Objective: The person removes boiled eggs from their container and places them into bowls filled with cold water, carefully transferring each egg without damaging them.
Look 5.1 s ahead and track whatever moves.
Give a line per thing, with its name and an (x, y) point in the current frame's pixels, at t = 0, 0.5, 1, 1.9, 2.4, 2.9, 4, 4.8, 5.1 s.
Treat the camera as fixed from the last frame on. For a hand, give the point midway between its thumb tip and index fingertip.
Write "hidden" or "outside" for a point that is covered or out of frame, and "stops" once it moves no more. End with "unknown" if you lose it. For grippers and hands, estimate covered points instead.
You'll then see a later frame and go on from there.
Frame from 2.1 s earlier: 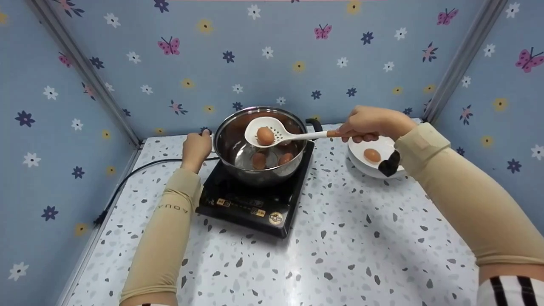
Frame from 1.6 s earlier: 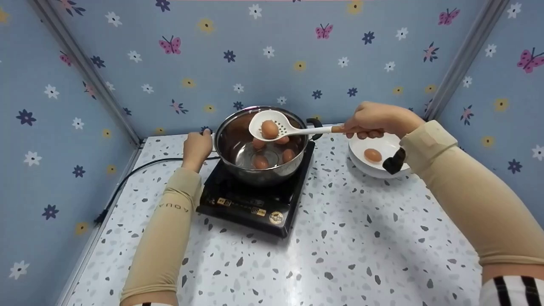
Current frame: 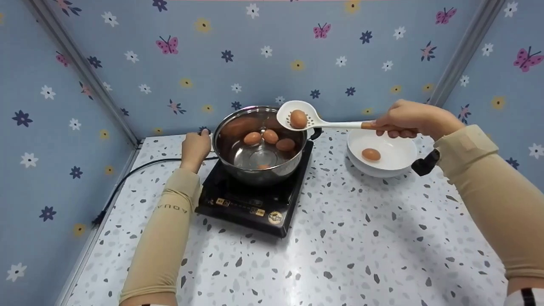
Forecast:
white slotted spoon with wooden handle: (320, 123) (333, 119) (349, 119) (371, 124) (379, 131) (383, 138) (390, 150) (395, 140) (396, 140)
brown egg: (298, 119) (313, 114) (328, 112) (352, 117) (362, 124) (363, 132) (363, 150) (371, 155) (371, 155)
right hand: (366, 127) (381, 127) (396, 128) (415, 136) (422, 143) (425, 152) (429, 164) (435, 159) (433, 158)

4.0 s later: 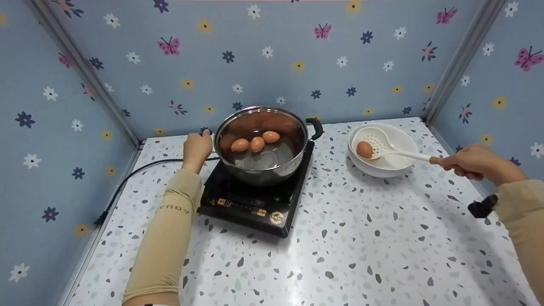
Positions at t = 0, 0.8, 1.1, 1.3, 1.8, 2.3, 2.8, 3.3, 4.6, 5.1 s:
white slotted spoon with wooden handle: (391, 150) (396, 140) (397, 140) (397, 139) (385, 127) (365, 112) (342, 105) (324, 103) (297, 123) (294, 128)
right hand: (431, 163) (437, 158) (434, 158) (432, 157) (422, 145) (406, 130) (388, 121) (370, 117) (335, 126) (329, 128)

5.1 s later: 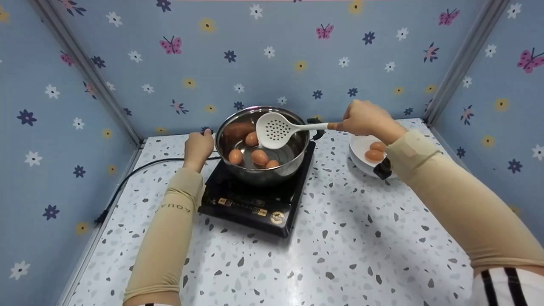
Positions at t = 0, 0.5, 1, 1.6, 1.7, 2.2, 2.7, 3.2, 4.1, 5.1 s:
white slotted spoon with wooden handle: (295, 128) (291, 134) (285, 142) (282, 152) (281, 153) (279, 154) (278, 155) (271, 155) (264, 149) (270, 149)
brown egg: (259, 157) (259, 157) (259, 157) (252, 167) (250, 167) (241, 163) (240, 162) (239, 163) (236, 160) (240, 152)
right hand: (331, 128) (325, 130) (322, 134) (316, 139) (315, 139) (315, 141) (314, 140) (308, 141) (300, 142) (315, 144)

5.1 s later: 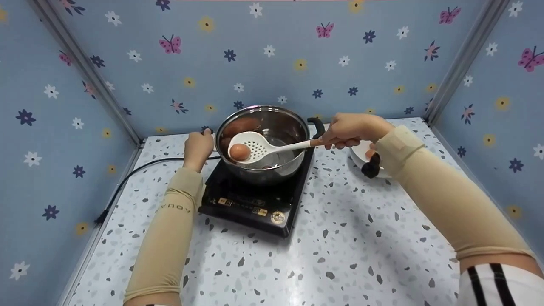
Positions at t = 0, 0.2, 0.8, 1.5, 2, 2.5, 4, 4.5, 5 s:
white slotted spoon with wooden handle: (270, 149) (274, 146) (284, 139) (294, 134) (301, 130) (311, 127) (349, 113) (363, 115) (376, 121)
brown egg: (240, 152) (244, 149) (253, 139) (264, 133) (271, 128) (280, 124) (318, 106) (334, 107) (348, 112)
right hand: (315, 143) (319, 141) (330, 137) (340, 133) (349, 132) (359, 128) (394, 122) (407, 125) (416, 134)

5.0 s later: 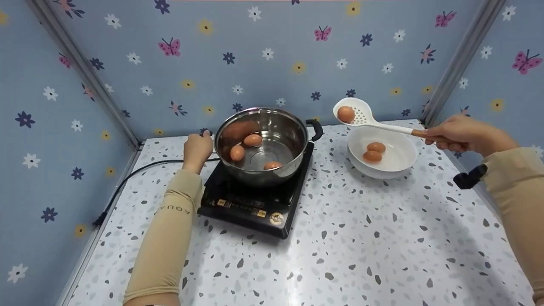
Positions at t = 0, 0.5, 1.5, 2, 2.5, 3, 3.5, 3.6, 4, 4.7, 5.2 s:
white slotted spoon with wooden handle: (373, 122) (385, 133) (392, 149) (390, 150) (391, 143) (395, 131) (381, 113) (376, 111) (354, 104) (321, 108) (306, 116)
brown egg: (346, 114) (358, 124) (365, 146) (363, 154) (377, 164) stops
right hand: (413, 135) (424, 147) (434, 161) (437, 162) (439, 157) (436, 150) (420, 134) (415, 132) (397, 124) (368, 121) (353, 125)

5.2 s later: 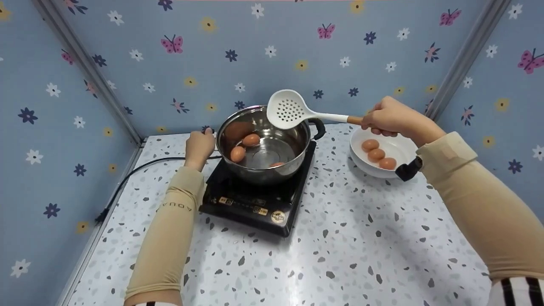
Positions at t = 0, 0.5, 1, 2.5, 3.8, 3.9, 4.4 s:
white slotted spoon with wooden handle: (309, 114) (299, 122) (299, 126) (279, 142) (268, 155) stops
right hand: (356, 124) (346, 131) (341, 134) (311, 141) (305, 149) (307, 149) (309, 148)

